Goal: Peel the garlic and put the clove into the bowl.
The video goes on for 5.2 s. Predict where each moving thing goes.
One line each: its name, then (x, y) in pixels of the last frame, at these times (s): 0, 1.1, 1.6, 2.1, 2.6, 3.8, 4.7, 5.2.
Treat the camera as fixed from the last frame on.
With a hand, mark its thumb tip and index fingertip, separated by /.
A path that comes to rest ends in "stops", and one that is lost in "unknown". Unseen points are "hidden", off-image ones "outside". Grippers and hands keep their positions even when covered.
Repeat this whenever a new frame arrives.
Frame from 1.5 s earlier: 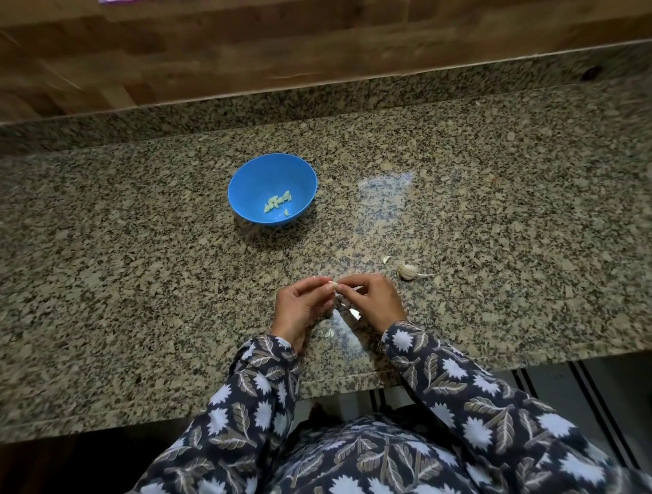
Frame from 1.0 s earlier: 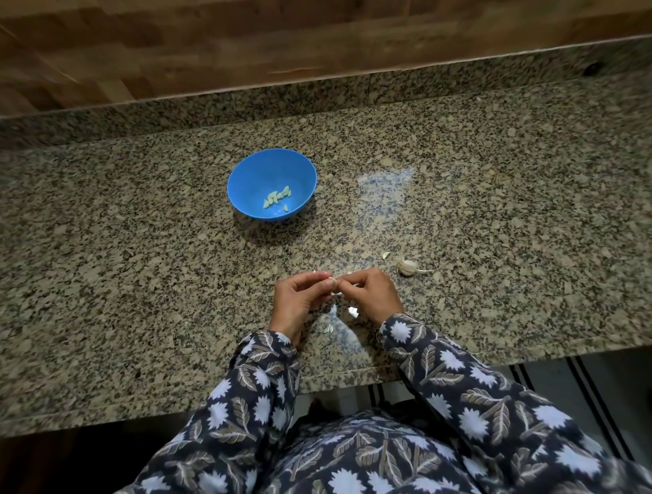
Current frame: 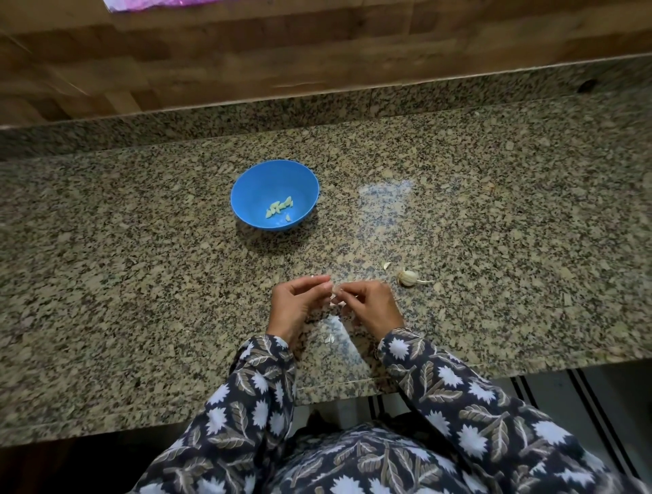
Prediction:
pale garlic clove: (334, 287) (335, 300) (333, 298) (322, 292) (332, 295) (336, 298) (339, 298) (303, 284)
left hand: (331, 288)/(330, 279) (331, 297)/(332, 288) (329, 298)/(334, 288) (324, 297)/(325, 281) (332, 300)/(327, 288) (337, 304)/(335, 289) (342, 306)/(341, 293) (302, 289)/(300, 277)
right hand: (336, 293)/(333, 284) (337, 304)/(332, 307) (338, 303)/(334, 305) (349, 297)/(342, 300) (334, 296)/(333, 289) (341, 292)/(338, 293) (341, 299)/(340, 297) (368, 286)/(361, 295)

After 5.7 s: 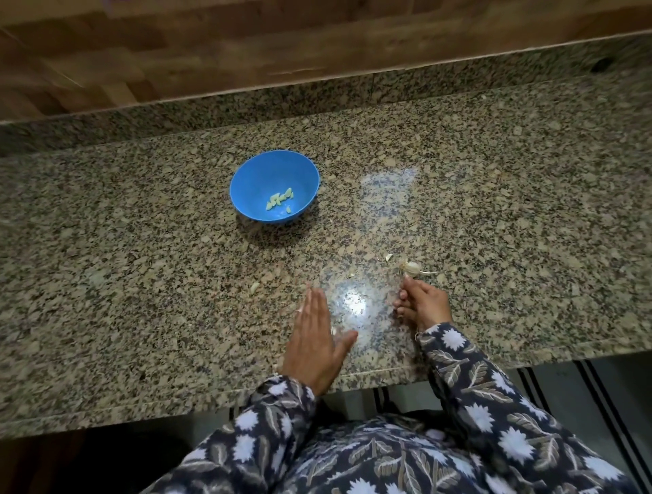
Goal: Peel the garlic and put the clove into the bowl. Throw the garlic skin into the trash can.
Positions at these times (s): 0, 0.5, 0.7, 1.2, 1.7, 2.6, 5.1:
left hand: (350, 325)/(315, 288) (398, 260)/(388, 229) (369, 256)/(369, 232) (373, 273)/(382, 253) (397, 302)/(386, 264) (273, 353)/(282, 340) outside
right hand: (403, 277)/(397, 284) (421, 298)/(419, 306) (419, 295)/(415, 305) (409, 295)/(405, 303) (446, 289)/(438, 294) (337, 299)/(331, 307) outside

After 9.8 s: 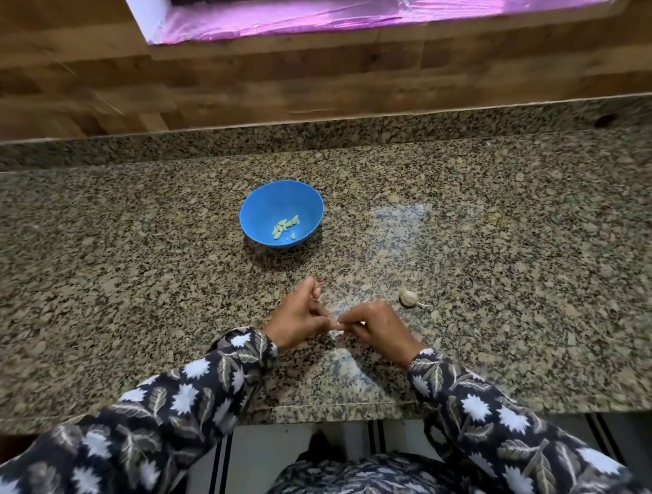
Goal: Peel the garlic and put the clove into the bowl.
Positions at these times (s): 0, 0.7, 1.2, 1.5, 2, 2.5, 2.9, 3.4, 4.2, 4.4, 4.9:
small thin garlic clove: (337, 325) (343, 310) (346, 322) (352, 321) (349, 323) (348, 334) (338, 325) (333, 324) (319, 325) (300, 323) (256, 320)
left hand: (333, 320)/(322, 298) (338, 307)/(328, 296) (338, 313)/(333, 303) (331, 323)/(335, 312) (348, 325)/(347, 311) (343, 333)/(342, 322) (337, 328)/(332, 313) (333, 327)/(333, 312) (316, 323)/(317, 313) (258, 321)/(257, 313) (379, 327)/(363, 293)
right hand: (339, 321)/(336, 318) (347, 315)/(340, 320) (345, 320)/(343, 322) (350, 321)/(350, 328) (349, 322)/(349, 333) (350, 329)/(350, 346) (349, 327)/(351, 330) (350, 326)/(349, 322) (354, 325)/(348, 324) (377, 322)/(371, 311) (429, 320)/(419, 312)

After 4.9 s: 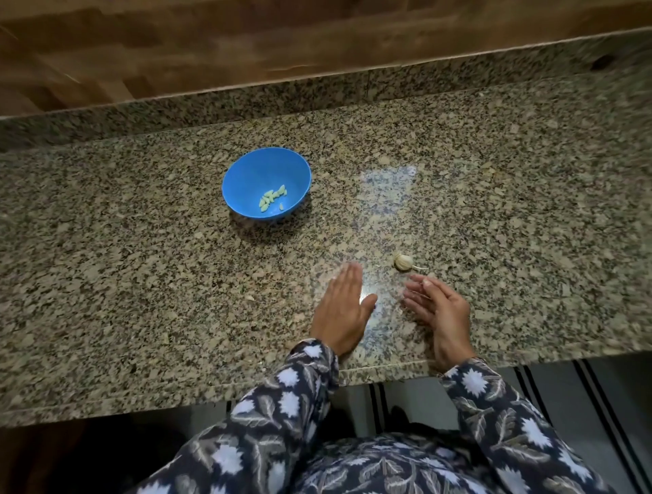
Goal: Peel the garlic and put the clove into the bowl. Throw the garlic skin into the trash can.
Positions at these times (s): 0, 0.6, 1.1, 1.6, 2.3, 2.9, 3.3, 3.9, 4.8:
papery garlic skin scraps: hidden hidden (306, 321) (253, 350) outside outside outside hidden hidden
left hand: (375, 293)/(356, 261) (427, 321)/(425, 288) (287, 341)/(308, 320) (256, 351)/(259, 344) outside outside outside outside outside
right hand: (425, 282)/(414, 275) (461, 304)/(450, 297) (379, 292)/(369, 291) (298, 313)/(289, 317) outside outside (95, 489)/outside outside outside

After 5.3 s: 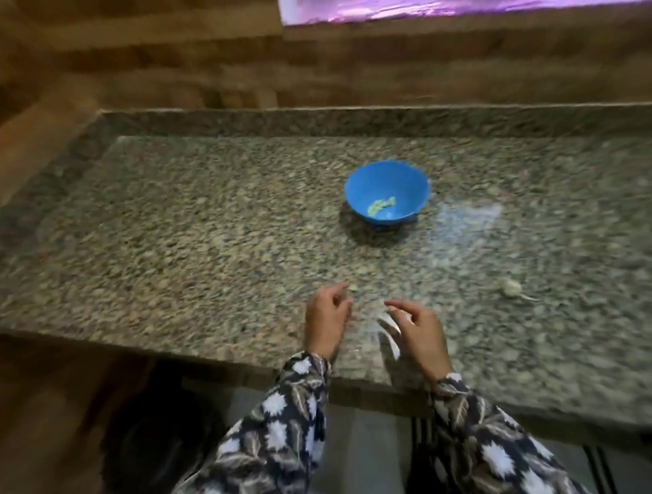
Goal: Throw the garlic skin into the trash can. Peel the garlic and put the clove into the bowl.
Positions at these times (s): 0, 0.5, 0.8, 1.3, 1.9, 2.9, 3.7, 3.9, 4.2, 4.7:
garlic bulb with stem: (511, 288) (514, 283) (501, 262) (464, 255) (465, 266) (477, 276) (515, 283) (524, 288) (511, 285) (511, 285)
small thin garlic clove: (352, 287) (390, 196) hidden hidden hidden hidden hidden hidden hidden hidden
unpeeled garlic clove: hidden hidden hidden hidden hidden hidden (451, 276) (440, 285) (431, 285) hidden
left hand: (348, 300)/(348, 286) (385, 195)/(384, 190) (428, 216)/(430, 204) (454, 267)/(450, 259) (456, 277)/(454, 269) (459, 286)/(458, 281) (454, 276)/(455, 278) (438, 285)/(442, 283) (431, 282)/(430, 277) (434, 277)/(429, 275)
right hand: (386, 310)/(380, 302) (504, 292)/(512, 265) (487, 271)/(495, 260) (456, 267)/(452, 259) (455, 279)/(459, 270) (462, 283)/(463, 276) (498, 287)/(502, 281) (514, 292)/(519, 281) (504, 287)/(527, 264) (445, 300)/(446, 278)

